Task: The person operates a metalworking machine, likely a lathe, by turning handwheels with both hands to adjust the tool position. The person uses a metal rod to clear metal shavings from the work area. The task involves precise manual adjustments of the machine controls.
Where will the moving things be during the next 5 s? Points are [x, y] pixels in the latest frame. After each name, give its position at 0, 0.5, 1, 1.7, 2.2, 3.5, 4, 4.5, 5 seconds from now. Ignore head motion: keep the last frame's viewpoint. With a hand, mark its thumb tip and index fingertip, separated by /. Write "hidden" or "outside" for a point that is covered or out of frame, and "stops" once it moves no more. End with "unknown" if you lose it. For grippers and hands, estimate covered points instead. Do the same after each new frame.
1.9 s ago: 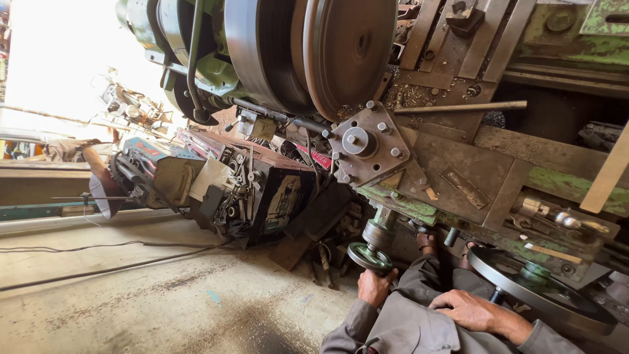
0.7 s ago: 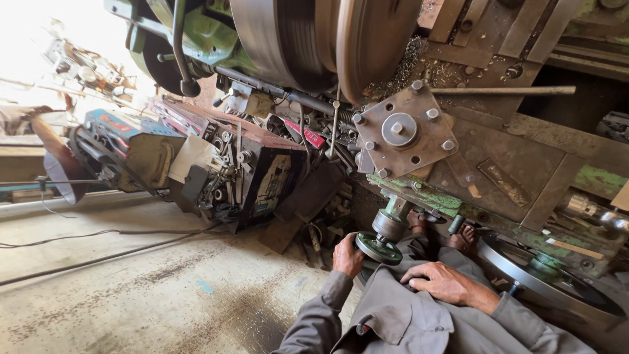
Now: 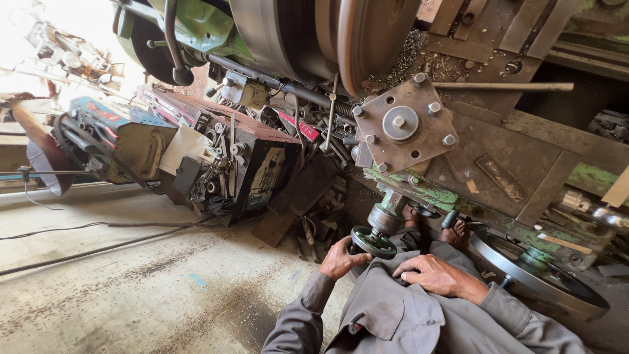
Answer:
left hand: [370, 258]/[361, 238] [380, 255]/[362, 241] [383, 256]/[363, 244] [384, 255]/[361, 246] [374, 249]/[364, 245] [388, 259]/[363, 250] [388, 257]/[365, 254] [371, 265]/[361, 261] [376, 264]/[379, 253]
right hand: [403, 277]/[397, 275] [409, 278]/[401, 275] [415, 284]/[405, 280] [404, 274]/[393, 268] [348, 254]/[353, 249] [346, 237]/[348, 237] [346, 240]/[349, 237] stops

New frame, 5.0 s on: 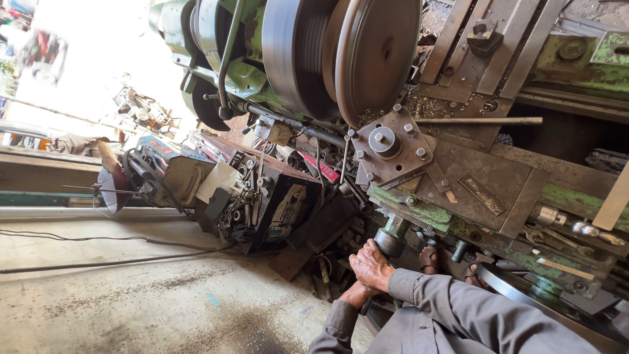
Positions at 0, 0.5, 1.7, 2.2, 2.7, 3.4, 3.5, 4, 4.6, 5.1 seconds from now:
large steel-rimmed handwheel: [545, 302] [545, 302] [542, 301] [554, 322] [545, 315] [544, 307] [543, 307] [540, 301] [539, 302] [533, 302]
left hand: [384, 291]/[388, 282] [388, 278]/[389, 270] [402, 279]/[397, 277] [398, 281]/[392, 279] [407, 282]/[400, 288] [406, 281]/[401, 287] [406, 285]/[408, 282] [407, 285]/[409, 281] [389, 265]/[366, 236] [383, 260]/[360, 232]
right hand: [358, 268]/[360, 265] [358, 275]/[360, 254] [521, 320]/[524, 287] outside/[575, 321] outside/[565, 316] [525, 322]/[537, 304] [521, 318]/[533, 303] [516, 314]/[532, 298] [528, 331]/[530, 300] [517, 317]/[540, 293]

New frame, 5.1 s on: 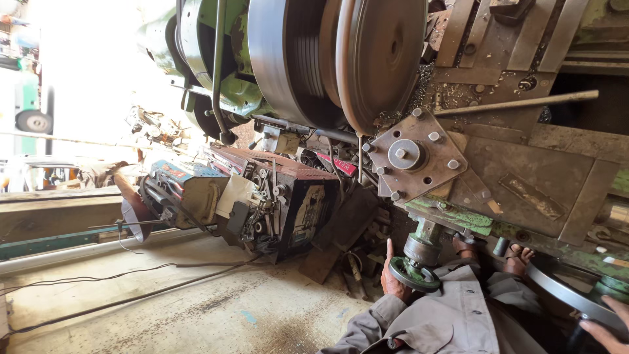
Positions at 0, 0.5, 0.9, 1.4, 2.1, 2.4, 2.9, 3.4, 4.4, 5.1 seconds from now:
large steel-rimmed handwheel: [593, 300] [593, 300] [595, 299] [603, 299] [602, 300] [603, 301] [600, 303] [605, 304] [602, 300] [603, 305]
left hand: [414, 267]/[385, 240] [406, 266]/[386, 239] [401, 275]/[393, 253] [404, 281]/[396, 271] [431, 296]/[420, 289] [439, 296]/[429, 292] [442, 292]/[435, 293] [447, 286]/[440, 289] [405, 268]/[384, 242] [425, 274]/[417, 262]
right hand: [574, 316]/[600, 287] [581, 319]/[607, 291] [584, 317]/[603, 283] [585, 317]/[604, 283] [609, 343]/[578, 320] [624, 351]/[602, 318] [604, 339]/[624, 308] [597, 340]/[613, 301] [584, 327]/[596, 289] [591, 329]/[622, 308]

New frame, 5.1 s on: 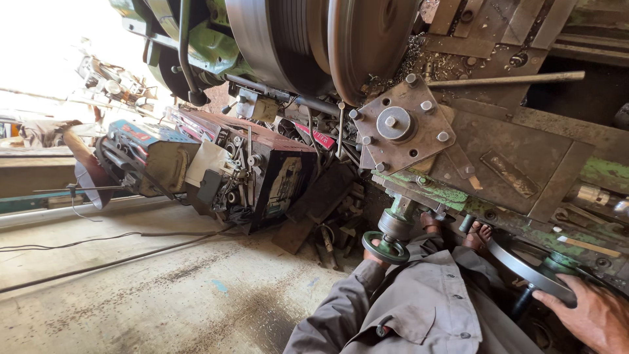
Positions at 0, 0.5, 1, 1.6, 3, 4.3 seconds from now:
left hand: [395, 246]/[388, 234] [416, 269]/[413, 264] [378, 241]/[373, 234] [373, 253]/[362, 229] [374, 242]/[371, 232] [376, 235]/[374, 227]
right hand: [537, 294]/[565, 276] [536, 294]/[564, 276] [539, 296]/[567, 273] [525, 299]/[539, 274] [396, 264]/[402, 242] [377, 251]/[394, 244]

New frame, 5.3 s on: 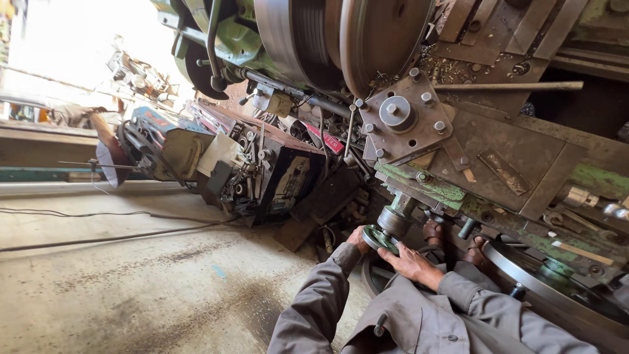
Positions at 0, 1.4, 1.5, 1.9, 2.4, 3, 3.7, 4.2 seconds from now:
left hand: [378, 236]/[378, 236] [369, 236]/[370, 222] [370, 237]/[371, 221] [368, 237]/[372, 222] [375, 240]/[377, 223] stops
right hand: [381, 251]/[394, 244] [385, 250]/[393, 241] [385, 249]/[393, 240] [390, 251]/[395, 241] [387, 252]/[396, 252] [392, 257]/[396, 251] [387, 254]/[397, 257] [394, 259]/[397, 250]

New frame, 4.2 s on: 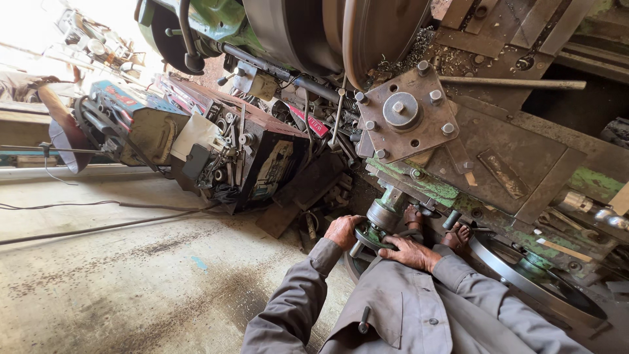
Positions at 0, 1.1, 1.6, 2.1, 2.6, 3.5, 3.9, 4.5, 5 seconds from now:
right hand: [381, 253]/[383, 242] [382, 253]/[383, 240] [378, 248]/[383, 233] [373, 244]/[381, 237] [378, 246]/[375, 235] [369, 245]/[379, 242] [379, 251]/[383, 238] [374, 249]/[384, 252] [380, 255]/[382, 246]

